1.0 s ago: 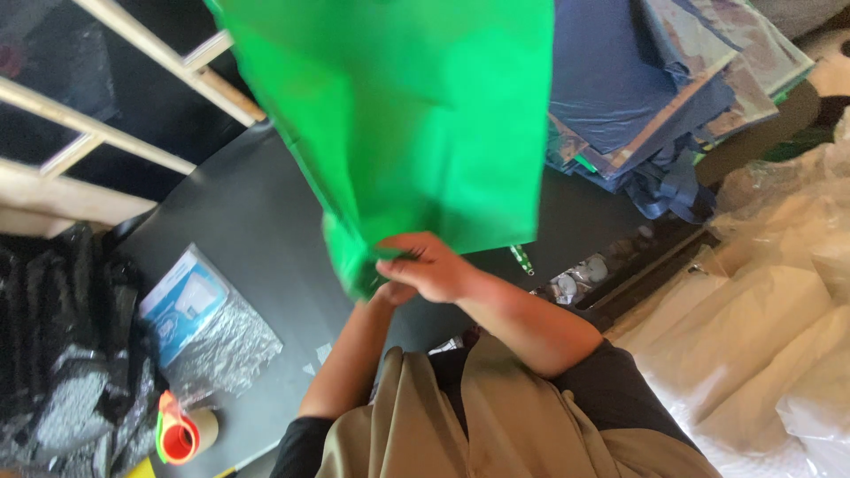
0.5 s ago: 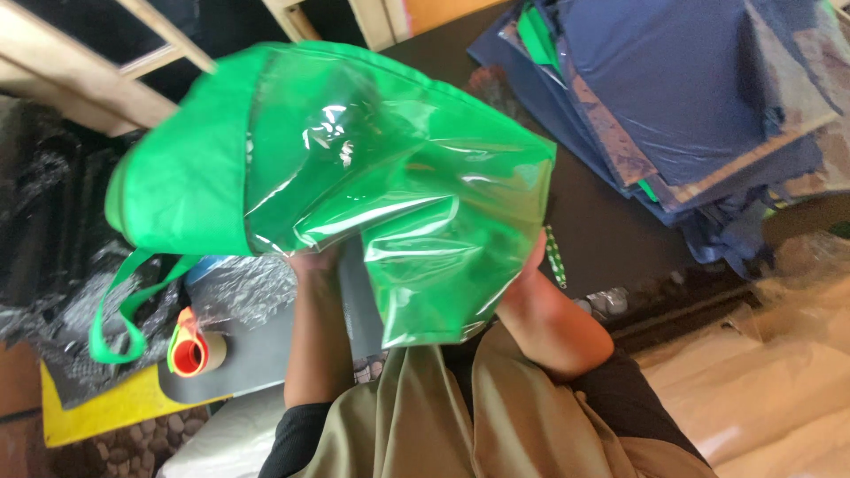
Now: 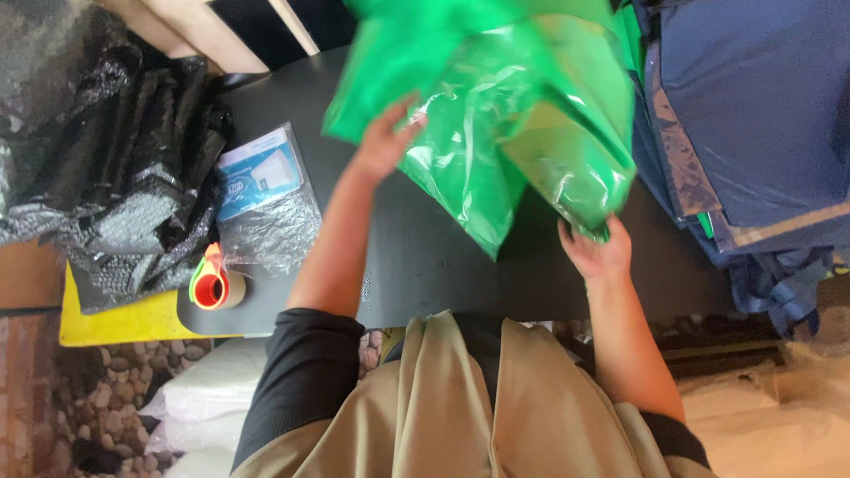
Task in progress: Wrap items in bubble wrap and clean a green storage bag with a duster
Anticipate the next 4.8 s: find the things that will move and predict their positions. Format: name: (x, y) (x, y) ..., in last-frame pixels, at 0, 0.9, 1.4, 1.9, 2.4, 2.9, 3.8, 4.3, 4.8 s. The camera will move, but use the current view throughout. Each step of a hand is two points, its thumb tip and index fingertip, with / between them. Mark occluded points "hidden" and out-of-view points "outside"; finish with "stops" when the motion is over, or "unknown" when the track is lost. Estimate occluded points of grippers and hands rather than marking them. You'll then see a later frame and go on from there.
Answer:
green storage bag with clear window: (491, 106) (413, 170) stops
dark feather duster with green handle: (615, 217) (609, 171) (652, 132) (428, 194) (406, 143) (412, 130) (471, 209) (487, 229) (492, 233)
left hand: (417, 125)/(413, 105) (354, 271)/(321, 259) (357, 271)/(322, 258) (365, 273)/(342, 272) (357, 271)/(330, 253) stops
right hand: (605, 208)/(588, 209) (606, 216)/(617, 217) (654, 220)/(670, 220) (494, 245)/(489, 229) (462, 187)/(454, 175) (464, 182)/(461, 169) (540, 218)/(535, 211) (562, 232)/(555, 226) (568, 236)/(557, 227)

